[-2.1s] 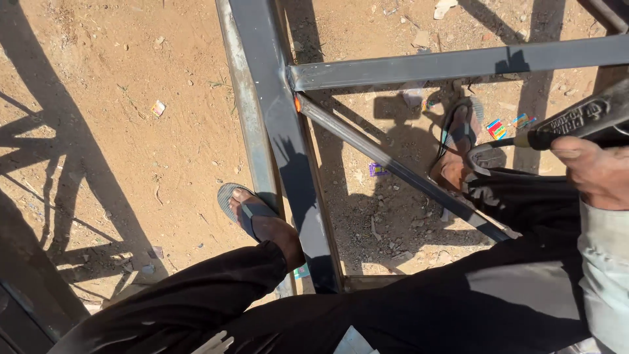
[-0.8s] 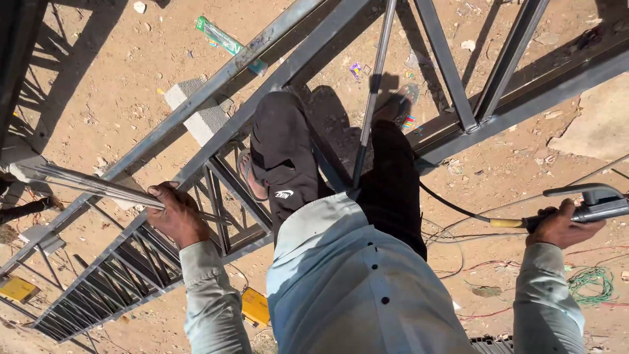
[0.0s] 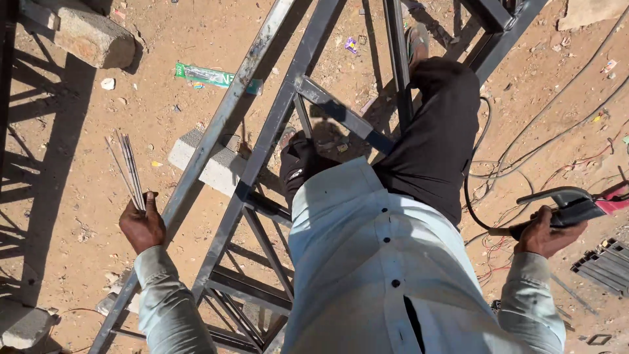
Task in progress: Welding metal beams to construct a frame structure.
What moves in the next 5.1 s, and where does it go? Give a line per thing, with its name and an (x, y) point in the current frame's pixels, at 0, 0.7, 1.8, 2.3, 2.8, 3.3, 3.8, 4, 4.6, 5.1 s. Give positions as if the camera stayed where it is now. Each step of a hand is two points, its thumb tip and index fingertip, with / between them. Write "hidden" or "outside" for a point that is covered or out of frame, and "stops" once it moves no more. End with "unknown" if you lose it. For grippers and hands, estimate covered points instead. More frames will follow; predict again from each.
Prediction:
red and black electrode holder: (578, 209) (509, 152) (370, 82) (402, 159) (433, 231) (378, 124) (346, 146) (364, 132) (358, 126) (361, 124)
bundle of welding rods: (131, 175) (207, 133) (323, 66) (337, 81) (339, 82) (316, 74) (293, 69) (301, 71) (332, 111) (331, 115)
left hand: (150, 199)/(153, 200) (206, 156)/(202, 162) (345, 86)/(341, 89) (346, 95)/(349, 102) (346, 98)/(350, 103) (325, 83)/(335, 89) (299, 61)/(317, 62) (308, 64)/(324, 67) (335, 126)/(337, 122) (338, 127)/(338, 118)
right hand: (540, 210)/(569, 208) (480, 157)/(507, 153) (359, 103)/(378, 91) unknown

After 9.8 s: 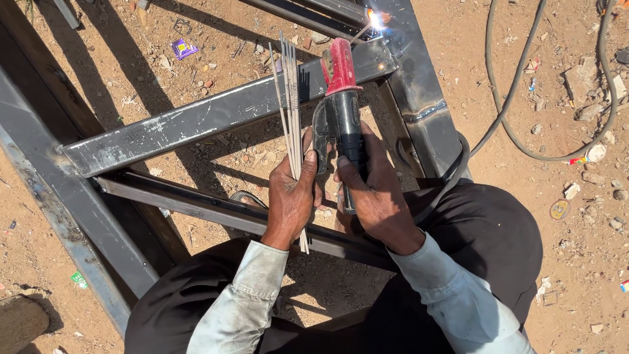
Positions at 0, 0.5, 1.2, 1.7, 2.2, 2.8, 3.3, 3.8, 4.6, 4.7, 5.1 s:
red and black electrode holder: (342, 99) (342, 99) (345, 97) (332, 99) (346, 96) (346, 94) (348, 94) (347, 89) outside (626, 41) (559, 84)
bundle of welding rods: (294, 143) (294, 142) (296, 141) (285, 145) (293, 143) (294, 141) (296, 140) (292, 137) (257, 95) (266, 93) (317, 83)
left hand: (316, 153)/(313, 132) (315, 154)/(314, 131) (317, 154)/(315, 133) (311, 154)/(310, 131) (315, 155)/(316, 134) (315, 153)/(316, 132) (317, 153)/(317, 132) (314, 153)/(316, 132) (274, 98)/(309, 90) (285, 103)/(318, 93) (351, 132)/(375, 95)
right hand: (339, 159)/(350, 123) (339, 160)/(349, 124) (342, 158)/(352, 122) (336, 170)/(360, 120) (340, 160)/(350, 127) (342, 159)/(354, 124) (344, 158)/(356, 121) (343, 156)/(351, 120) (607, 94)/(614, 65) (593, 92)/(593, 70) (540, 118)/(541, 92)

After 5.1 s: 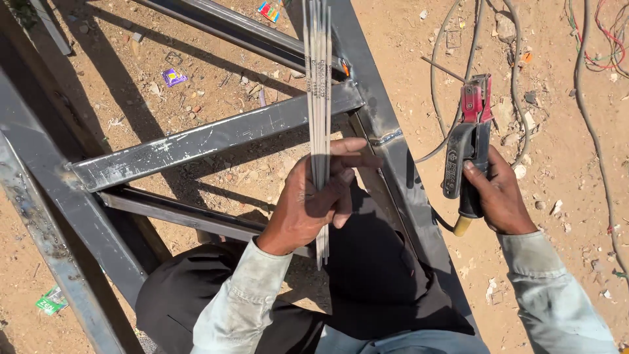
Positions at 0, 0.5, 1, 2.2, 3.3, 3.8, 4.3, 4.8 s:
red and black electrode holder: (474, 138) (426, 139) (415, 127) (403, 125) stops
bundle of welding rods: (319, 133) (368, 200) (372, 195) (376, 196) stops
left hand: (350, 171)/(363, 143) (402, 206)/(398, 181) (394, 195)/(390, 172) (390, 190)/(383, 168) stops
right hand: (465, 161)/(463, 143) (424, 168)/(421, 158) (418, 156)/(424, 129) (407, 162)/(420, 125) stops

